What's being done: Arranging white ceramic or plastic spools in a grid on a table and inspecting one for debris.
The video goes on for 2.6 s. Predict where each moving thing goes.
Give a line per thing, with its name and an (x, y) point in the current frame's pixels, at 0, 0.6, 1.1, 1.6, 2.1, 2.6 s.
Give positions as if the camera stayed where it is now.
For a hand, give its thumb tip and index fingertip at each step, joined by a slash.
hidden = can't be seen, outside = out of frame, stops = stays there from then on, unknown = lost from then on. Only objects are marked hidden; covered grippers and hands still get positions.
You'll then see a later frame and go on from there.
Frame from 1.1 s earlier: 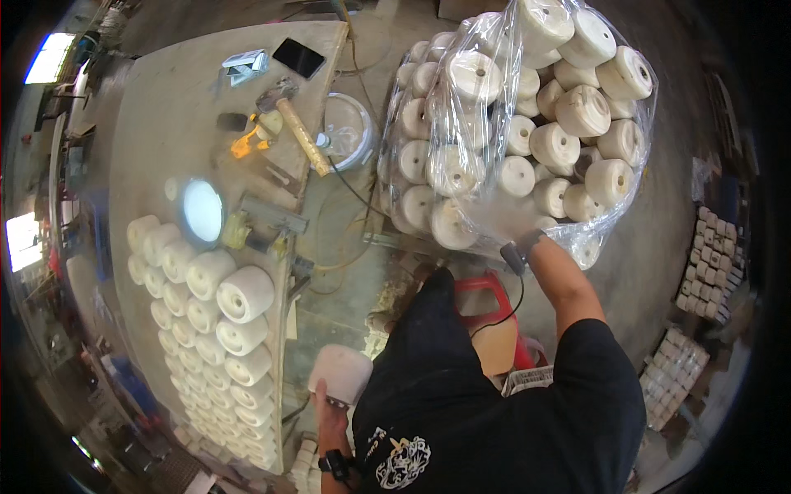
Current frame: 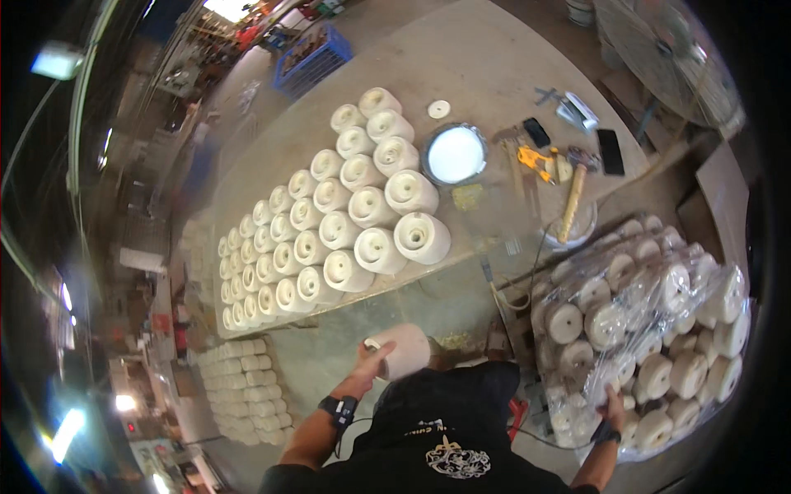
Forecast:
white cylindrical spool: (400, 351) (303, 213) (309, 135) (335, 139) (321, 136) (321, 136)
white cylindrical spool: hidden (668, 387) (629, 384) (581, 357) (492, 264) (340, 154)
left hand: (395, 343)/(376, 339) (310, 210)/(278, 201) (329, 136)/(303, 124) (355, 145)/(341, 128) (391, 191)/(403, 150) (331, 168)/(335, 142)
right hand: (611, 389)/(612, 389) (664, 414)/(663, 402) (624, 402)/(626, 388) (575, 369)/(583, 360) (496, 265)/(515, 261) (414, 218)/(444, 204)

